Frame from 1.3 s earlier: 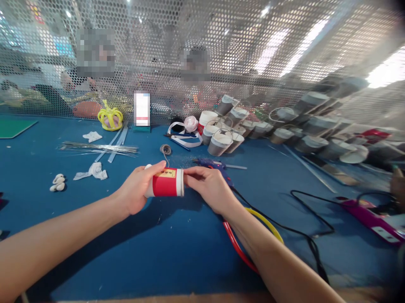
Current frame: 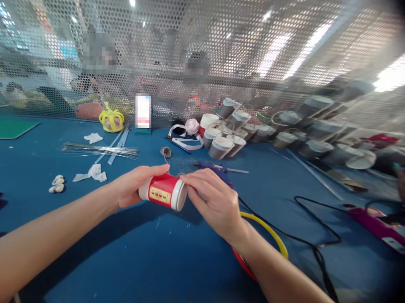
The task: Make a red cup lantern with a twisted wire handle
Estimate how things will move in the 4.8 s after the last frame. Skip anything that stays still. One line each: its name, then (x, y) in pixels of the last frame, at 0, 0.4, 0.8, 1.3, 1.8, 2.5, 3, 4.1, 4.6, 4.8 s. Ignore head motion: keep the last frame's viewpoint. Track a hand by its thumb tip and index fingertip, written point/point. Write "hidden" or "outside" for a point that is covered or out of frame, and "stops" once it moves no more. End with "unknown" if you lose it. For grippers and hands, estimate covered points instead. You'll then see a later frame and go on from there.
red and white paper cup: (165, 190) (166, 187) (166, 187) (162, 175) (163, 176) (166, 178) (170, 174) (167, 186) (161, 178) (160, 175)
strand of jute twine: (177, 175) (174, 172) (175, 172) hidden hidden (174, 164) (177, 162) (168, 173) (167, 171) (166, 169)
left hand: (172, 164)/(174, 180) (175, 174)/(172, 180) (174, 174)/(170, 180) (158, 159)/(164, 163) (159, 159)/(169, 164) (172, 172)/(175, 171) (176, 184)/(178, 175) (178, 182)/(176, 186) (171, 172)/(169, 176) (169, 170)/(167, 173)
right hand: (189, 184)/(180, 180) (189, 179)/(181, 178) (189, 178)/(181, 177) (186, 179)/(183, 175) (186, 180)/(182, 181) (187, 179)/(185, 184) (189, 179)/(189, 180) (197, 175)/(171, 179) (236, 151)/(227, 151) (219, 179)/(226, 184)

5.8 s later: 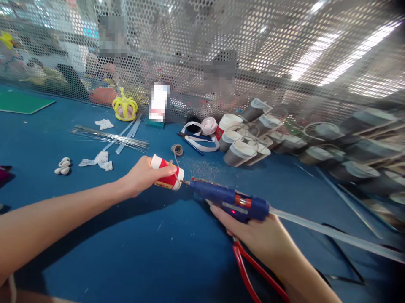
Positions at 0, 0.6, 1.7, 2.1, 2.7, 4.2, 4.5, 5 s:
blue hot glue gun: (241, 188) (234, 201) (238, 196) (239, 194) (239, 192) (239, 191) (240, 194) (243, 187)
left hand: (178, 169)/(174, 175) (178, 169)/(174, 174) (179, 167)/(177, 171) (180, 166)/(178, 171) (180, 167)/(178, 173) (183, 173)/(182, 177) (182, 175)/(181, 181) (182, 180)/(180, 186)

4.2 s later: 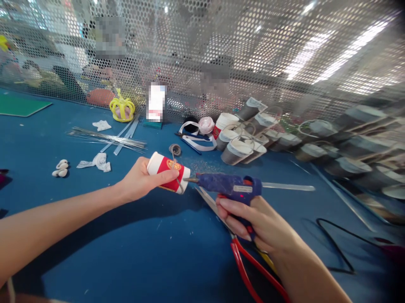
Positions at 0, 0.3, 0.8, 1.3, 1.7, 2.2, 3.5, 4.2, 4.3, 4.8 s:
red and white paper cup: (169, 173) (169, 173) (170, 174) (169, 172) (169, 172) (169, 173) (171, 180) (175, 190) (176, 191) (177, 194)
blue hot glue gun: (234, 189) (235, 191) (238, 184) (242, 185) (241, 186) (239, 175) (245, 190) stops
strand of jute twine: (175, 166) (176, 166) (176, 166) (175, 165) (175, 164) (176, 165) (180, 172) (205, 168) stops
left hand: (180, 172)/(179, 177) (179, 174)/(179, 180) (179, 179)/(177, 186) (178, 179)/(177, 184) (178, 180)/(179, 184) (177, 181)/(175, 187) (180, 196)/(177, 197) (187, 190)/(185, 191) (188, 192)/(185, 192) (188, 196)/(186, 196)
right hand: (217, 196)/(223, 213) (218, 198)/(223, 215) (220, 193)/(225, 210) (222, 195)/(226, 212) (221, 195)/(225, 212) (226, 181)/(222, 183) (183, 175)/(184, 181) (211, 164)/(209, 163) (211, 163)/(210, 163) (205, 162)/(205, 164)

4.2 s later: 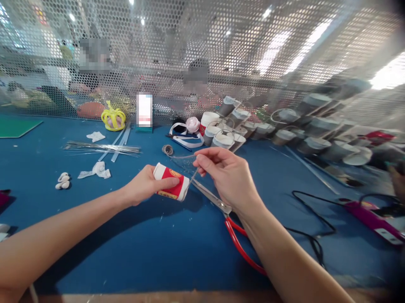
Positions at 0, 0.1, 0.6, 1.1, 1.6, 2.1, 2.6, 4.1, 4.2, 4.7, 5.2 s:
red and white paper cup: (171, 183) (172, 183) (174, 186) (174, 185) (173, 184) (172, 182) (171, 181) (172, 179) (173, 179) (171, 180) (168, 175)
strand of jute twine: (194, 160) (194, 161) (192, 161) (191, 163) (187, 169) (183, 169) (182, 170) (194, 168) (191, 167) (185, 169) (170, 164)
left hand: (182, 180)/(181, 183) (182, 182)/(181, 183) (183, 185)/(182, 187) (183, 186)/(184, 186) (180, 188)/(178, 188) (180, 181)/(177, 184) (181, 178)/(176, 180) (180, 190)/(180, 189) (180, 192)/(182, 187) (180, 174)/(181, 176) (177, 170)/(177, 171)
right hand: (197, 156)/(196, 155) (197, 155)/(197, 155) (193, 155)/(194, 157) (191, 159)/(192, 161) (187, 164)/(188, 166) (183, 168)/(183, 170) (181, 168)/(181, 170) (194, 159)/(196, 178) (191, 164)/(195, 181) (187, 167)/(190, 179) (196, 163)/(182, 163)

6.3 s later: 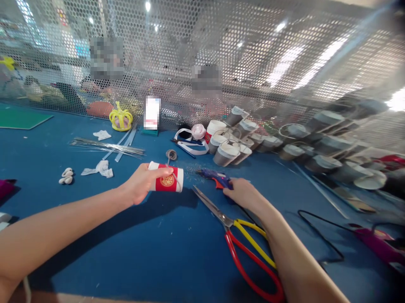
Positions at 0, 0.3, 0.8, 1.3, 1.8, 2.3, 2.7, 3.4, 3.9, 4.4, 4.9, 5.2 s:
blue hot glue gun: (217, 178) (219, 170) (222, 186) (219, 191) (221, 191) (222, 188) (218, 185) (222, 179) (223, 179) (222, 184) (222, 186) (224, 183)
left hand: (175, 170)/(174, 172) (173, 169)/(171, 171) (171, 166)/(170, 169) (169, 165)/(167, 168) (169, 165)/(168, 168) (171, 167)/(169, 170) (170, 166)/(168, 170) (174, 169)/(172, 172) (175, 171)/(172, 174) (172, 166)/(170, 169) (170, 163)/(171, 168) (173, 166)/(172, 169)
right hand: (224, 187)/(228, 192) (220, 181)/(223, 176) (205, 194)/(208, 201) (204, 199)/(215, 211) (209, 204)/(204, 206) (207, 195)/(210, 207) (203, 193)/(207, 204) (207, 188)/(210, 201) (208, 187)/(211, 201) (206, 192)/(208, 201) (205, 194)/(208, 203) (207, 190)/(209, 200)

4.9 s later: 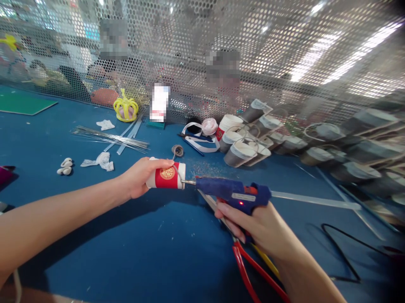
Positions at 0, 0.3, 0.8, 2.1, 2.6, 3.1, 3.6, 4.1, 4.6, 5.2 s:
red and white paper cup: (167, 174) (169, 174) (172, 175) (170, 174) (168, 172) (169, 174) (175, 180) (176, 185) (178, 191) (176, 193)
blue hot glue gun: (237, 194) (240, 191) (243, 188) (241, 191) (240, 193) (241, 175) (227, 177) (242, 189) hidden hidden
strand of jute twine: (174, 165) (175, 167) (175, 168) (174, 166) (173, 165) (173, 165) (178, 172) (179, 172) (200, 173) (208, 171)
left hand: (176, 161)/(176, 167) (179, 165)/(177, 168) (181, 173)/(179, 176) (179, 169)/(178, 169) (178, 165)/(175, 166) (179, 170)/(176, 171) (185, 185)/(181, 189) (187, 201)/(183, 200) (190, 192)/(183, 192) (190, 190)/(185, 190)
right hand: (214, 201)/(217, 211) (218, 197)/(218, 207) (221, 193)/(222, 209) (219, 198)/(222, 214) (216, 202)/(221, 216) (231, 177)/(236, 184) (226, 177)/(238, 191) (178, 181)/(177, 180) (202, 169)/(200, 172) (210, 172)/(210, 164)

